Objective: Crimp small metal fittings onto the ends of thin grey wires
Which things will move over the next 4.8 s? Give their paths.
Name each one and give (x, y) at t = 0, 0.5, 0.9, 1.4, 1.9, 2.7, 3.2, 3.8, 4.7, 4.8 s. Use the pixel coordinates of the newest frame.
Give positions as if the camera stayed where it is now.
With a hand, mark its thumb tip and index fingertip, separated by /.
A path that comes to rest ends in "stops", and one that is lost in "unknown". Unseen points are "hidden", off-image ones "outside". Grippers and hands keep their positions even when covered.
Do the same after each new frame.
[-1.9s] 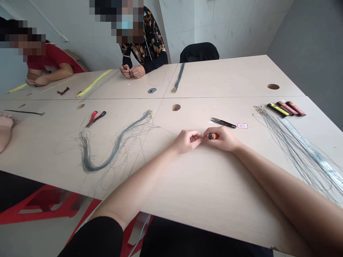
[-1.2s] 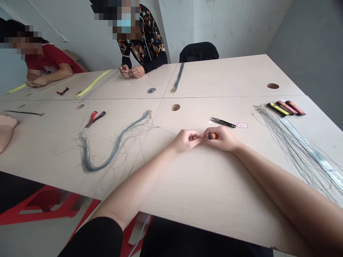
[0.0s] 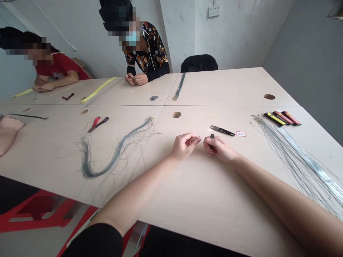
black and orange lighter: (212, 141) (209, 148) (210, 141) (214, 144) (208, 145) (207, 144) (214, 140) (217, 142) (217, 139) (217, 139)
right hand: (204, 140)/(211, 151) (199, 145)/(212, 155) (200, 142)/(213, 150) (206, 147)/(217, 155) (204, 149)/(215, 151) (203, 146)/(211, 150) (200, 146)/(214, 147) (203, 144)/(205, 143) (207, 141)/(205, 142) (206, 141)/(204, 142)

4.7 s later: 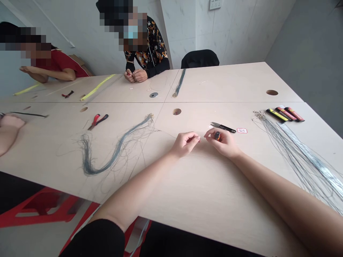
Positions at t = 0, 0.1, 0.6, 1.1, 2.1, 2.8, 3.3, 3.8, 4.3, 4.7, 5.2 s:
black and orange lighter: (218, 136) (218, 136) (217, 137) (216, 137) (223, 130) (220, 131) (217, 133) (220, 129) stops
right hand: (208, 138)/(205, 139) (207, 138)/(205, 139) (205, 139)/(206, 142) (206, 139)/(204, 142) (209, 130)/(211, 135) (206, 128)/(210, 136) (206, 132)/(208, 138) (209, 131)/(212, 136) (211, 130)/(214, 134) (209, 131)/(212, 135) (208, 131)/(210, 136)

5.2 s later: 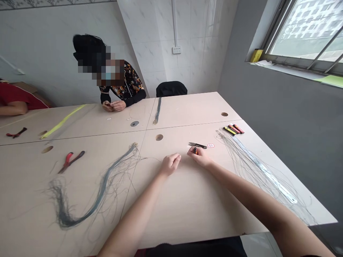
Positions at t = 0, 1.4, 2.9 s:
black and orange lighter: (195, 150) (218, 100) (245, 116)
single thin grey wire with metal fitting: (154, 158) (190, 129) (195, 134)
left hand: (180, 156)/(179, 163) (177, 157)/(175, 142) (176, 155)/(167, 144)
right hand: (187, 153)/(190, 156) (205, 110)/(210, 109) (236, 116)/(243, 122)

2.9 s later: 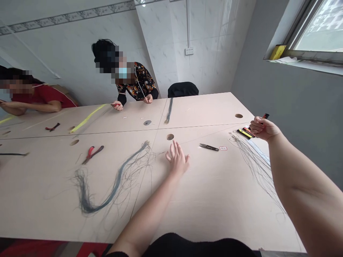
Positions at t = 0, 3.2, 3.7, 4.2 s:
black and orange lighter: (264, 118) hidden hidden (275, 136)
left hand: (186, 155)/(178, 143) (192, 159)/(194, 151) stops

